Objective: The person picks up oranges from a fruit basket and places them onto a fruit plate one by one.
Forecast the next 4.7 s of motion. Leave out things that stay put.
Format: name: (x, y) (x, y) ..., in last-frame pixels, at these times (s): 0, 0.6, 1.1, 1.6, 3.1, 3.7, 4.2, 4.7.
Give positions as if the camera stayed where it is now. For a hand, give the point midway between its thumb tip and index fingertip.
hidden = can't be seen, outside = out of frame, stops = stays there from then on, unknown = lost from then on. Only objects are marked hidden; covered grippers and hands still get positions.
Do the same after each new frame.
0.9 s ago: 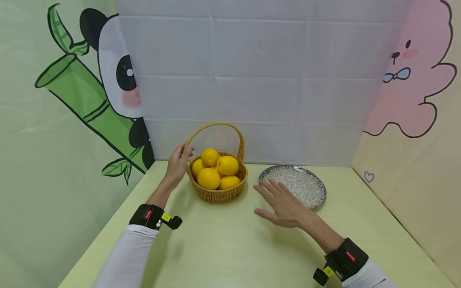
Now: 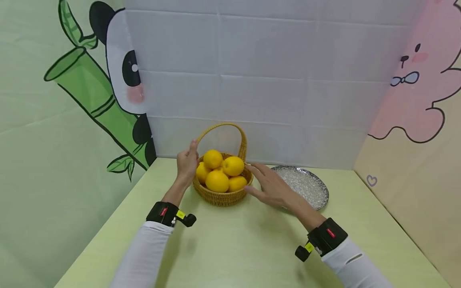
orange: (233, 166) (233, 166) (233, 166) (233, 166) (233, 167) (233, 166) (240, 166) (250, 173)
right hand: (239, 176) (231, 170) (222, 163) (220, 160) (220, 163) (222, 162) (226, 163) (237, 171)

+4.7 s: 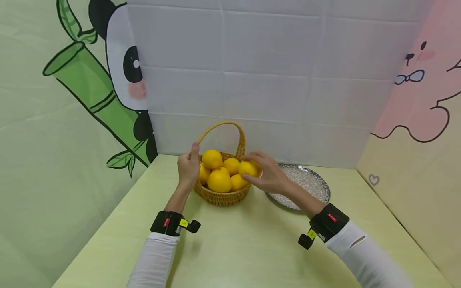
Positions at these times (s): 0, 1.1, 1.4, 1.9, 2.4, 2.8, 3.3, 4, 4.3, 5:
orange: (249, 170) (290, 170) (296, 167) stops
right hand: (236, 167) (277, 171) (283, 167) (287, 164) (288, 165) (288, 167) (287, 167) stops

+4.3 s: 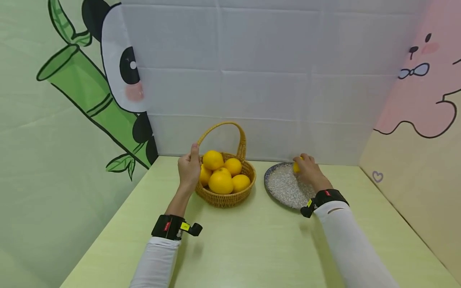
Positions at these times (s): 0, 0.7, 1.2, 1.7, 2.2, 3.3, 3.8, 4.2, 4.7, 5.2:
right hand: (287, 167) (286, 165) (288, 163) (292, 163) (295, 160) (285, 165) (276, 169) (262, 171) (244, 175) (231, 178)

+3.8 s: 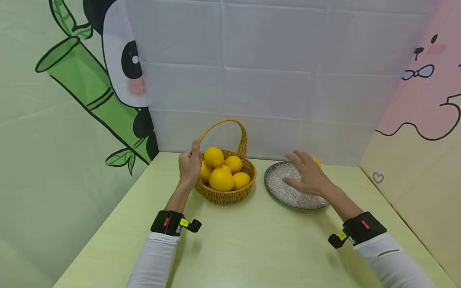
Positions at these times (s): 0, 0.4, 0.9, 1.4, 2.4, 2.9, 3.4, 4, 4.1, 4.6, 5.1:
orange: (221, 180) (221, 180) (221, 180) (221, 180) (221, 180) (221, 180) (218, 182) (218, 181) (219, 180) (221, 176) (230, 172)
right hand: (278, 167) (264, 169) (246, 172) (232, 175) (207, 179) (204, 180) (204, 181) (205, 182) (205, 181) (209, 176) (218, 172)

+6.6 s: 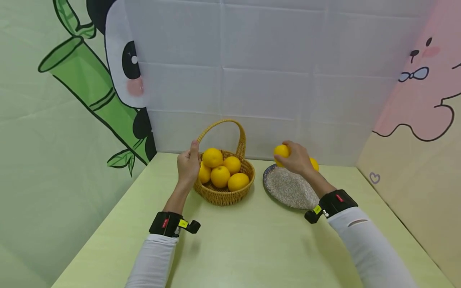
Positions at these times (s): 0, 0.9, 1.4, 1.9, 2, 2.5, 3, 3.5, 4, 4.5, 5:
orange: (283, 155) (290, 159) (290, 162) (290, 165) (289, 166) stops
right hand: (272, 149) (279, 154) (279, 158) (278, 163) (278, 164) (278, 164) (277, 163) (279, 157) (280, 156) (276, 158) (264, 161)

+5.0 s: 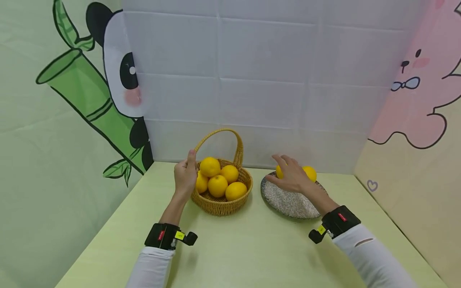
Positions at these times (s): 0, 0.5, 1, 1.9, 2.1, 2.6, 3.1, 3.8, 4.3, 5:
right hand: (263, 166) (255, 170) (242, 171) (219, 170) (215, 168) (211, 163) (203, 162) (196, 165) (197, 165) (200, 166)

